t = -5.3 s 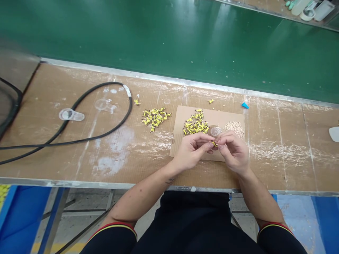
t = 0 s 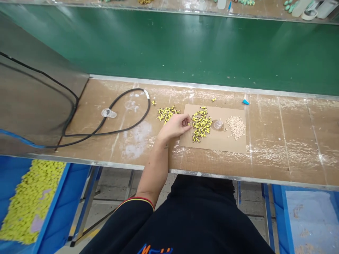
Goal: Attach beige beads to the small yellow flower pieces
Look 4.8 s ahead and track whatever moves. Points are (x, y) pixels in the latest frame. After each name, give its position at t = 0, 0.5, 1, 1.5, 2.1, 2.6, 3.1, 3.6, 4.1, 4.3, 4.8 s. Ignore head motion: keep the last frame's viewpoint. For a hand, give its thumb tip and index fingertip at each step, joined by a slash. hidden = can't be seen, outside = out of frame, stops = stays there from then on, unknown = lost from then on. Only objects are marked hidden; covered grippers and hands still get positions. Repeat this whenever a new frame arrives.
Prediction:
small yellow and brown flower piece: (189, 124) (186, 119) (186, 113) (191, 117) (205, 135) (205, 134) (204, 135) (196, 120) (200, 121) (201, 121) (212, 132)
tiny beige bead: hidden hidden hidden hidden (222, 136) (214, 135) (214, 137) (223, 124) (221, 125) (221, 125) (220, 131)
left hand: (188, 127)/(187, 126) (185, 121)/(187, 120) (189, 116)/(190, 113) (191, 117)/(195, 115) (214, 136)/(213, 137) (216, 134)/(215, 136) (215, 135)/(211, 140) (197, 122)/(196, 118) (202, 122)/(204, 117) (203, 122)/(203, 118) (217, 134)/(212, 132)

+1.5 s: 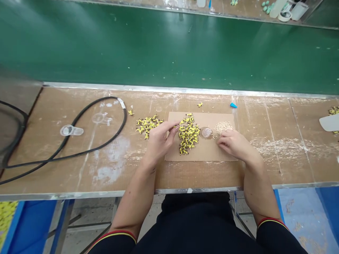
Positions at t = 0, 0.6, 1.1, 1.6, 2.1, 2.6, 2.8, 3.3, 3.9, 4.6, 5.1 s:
small yellow and brown flower piece: (176, 127) (193, 148) (193, 147) (193, 148) (182, 132) (187, 132) (188, 132) (201, 145) (199, 144) (204, 146) (204, 145)
tiny beige bead: hidden (212, 148) (203, 148) (204, 150) (213, 131) (211, 132) (212, 132) (210, 143) (209, 145) (206, 146) (205, 145)
left hand: (177, 128)/(181, 124) (204, 150)/(203, 149) (206, 148)/(205, 148) (204, 149)/(201, 153) (184, 134)/(182, 129) (189, 134)/(191, 128) (190, 134)/(190, 128) (206, 148)/(201, 144) (205, 148)/(202, 144) (207, 149)/(204, 148) (207, 149)/(205, 147)
right hand: (219, 142)/(219, 148) (215, 149)/(210, 148) (207, 149)/(202, 152) (204, 150)/(202, 150) (214, 131)/(213, 132) (212, 133)/(210, 134) (213, 133)/(211, 134) (210, 143)/(210, 145) (209, 144)/(209, 147) (207, 146)/(206, 148) (206, 145)/(206, 148)

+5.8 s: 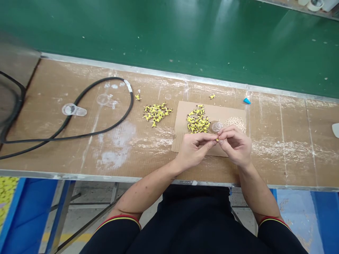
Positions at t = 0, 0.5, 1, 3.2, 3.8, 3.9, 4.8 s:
left hand: (218, 142)/(220, 140) (218, 142)/(219, 141) (214, 141)/(218, 142) (185, 122)/(194, 117) (186, 122)/(190, 121) (186, 122)/(190, 121) (185, 119)/(187, 119)

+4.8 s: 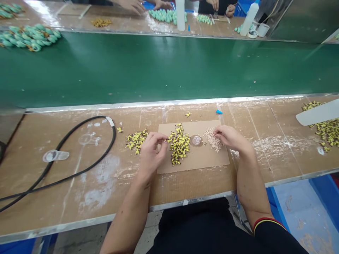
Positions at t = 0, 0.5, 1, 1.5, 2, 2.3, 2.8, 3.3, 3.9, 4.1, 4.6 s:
small yellow and brown flower piece: (166, 140) (168, 140) hidden hidden hidden hidden hidden hidden (172, 142) (169, 140) (173, 142)
tiny beige bead: hidden hidden hidden hidden (190, 157) (190, 157) (190, 158) (189, 157) (204, 142) (202, 139) (201, 138)
right hand: (218, 134)/(215, 138) (215, 136)/(212, 136) (193, 155)/(190, 158) (188, 162)/(188, 161) (192, 158)/(189, 160) (190, 158)/(187, 161) (190, 158)/(188, 160) (190, 156)/(189, 158) (206, 141)/(204, 144) (205, 139)/(203, 141) (203, 138)/(202, 141)

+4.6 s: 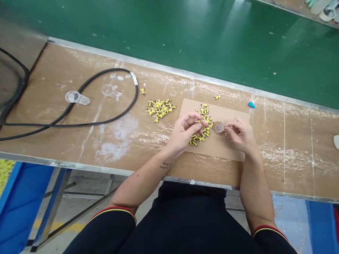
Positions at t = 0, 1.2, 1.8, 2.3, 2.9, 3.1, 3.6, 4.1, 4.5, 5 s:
small yellow and brown flower piece: (200, 122) (215, 137) (216, 136) (214, 134) (213, 134) (213, 135) (212, 135) hidden hidden hidden
tiny beige bead: (224, 126) (226, 138) (217, 136) hidden hidden hidden hidden hidden hidden hidden
left hand: (205, 125)/(200, 121) (218, 138)/(210, 133) (216, 138)/(216, 137) (213, 137)/(209, 121) (210, 137)/(205, 119) (208, 137)/(209, 125) (206, 138)/(205, 132) (195, 126)/(194, 123) (179, 115)/(181, 109) (195, 129)/(198, 132)
right hand: (225, 128)/(223, 130) (225, 137)/(225, 141) (219, 136)/(218, 139) (216, 136)/(215, 138) (216, 135)/(214, 138) (215, 136)/(214, 139) (213, 136)/(212, 139) (228, 133)/(229, 126) (240, 128)/(237, 128) (234, 131)/(232, 135)

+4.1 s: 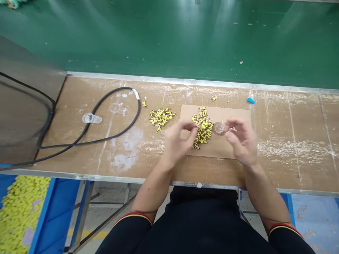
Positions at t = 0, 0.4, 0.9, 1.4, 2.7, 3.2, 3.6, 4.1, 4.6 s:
tiny beige bead: hidden hidden hidden hidden (218, 145) (226, 135) (227, 127) stops
left hand: (194, 129)/(193, 126) (178, 121)/(179, 114) (196, 132)/(200, 135) (196, 128)/(188, 129) (215, 145)/(218, 146) (206, 139)/(213, 137) (200, 130)/(202, 123) (202, 131)/(203, 123) (203, 131)/(203, 122)
right hand: (227, 132)/(227, 126) (242, 125)/(239, 126) (236, 129)/(236, 133) (239, 126)/(238, 130) (216, 146)/(218, 147) (227, 137)/(228, 141) (229, 130)/(231, 134) stops

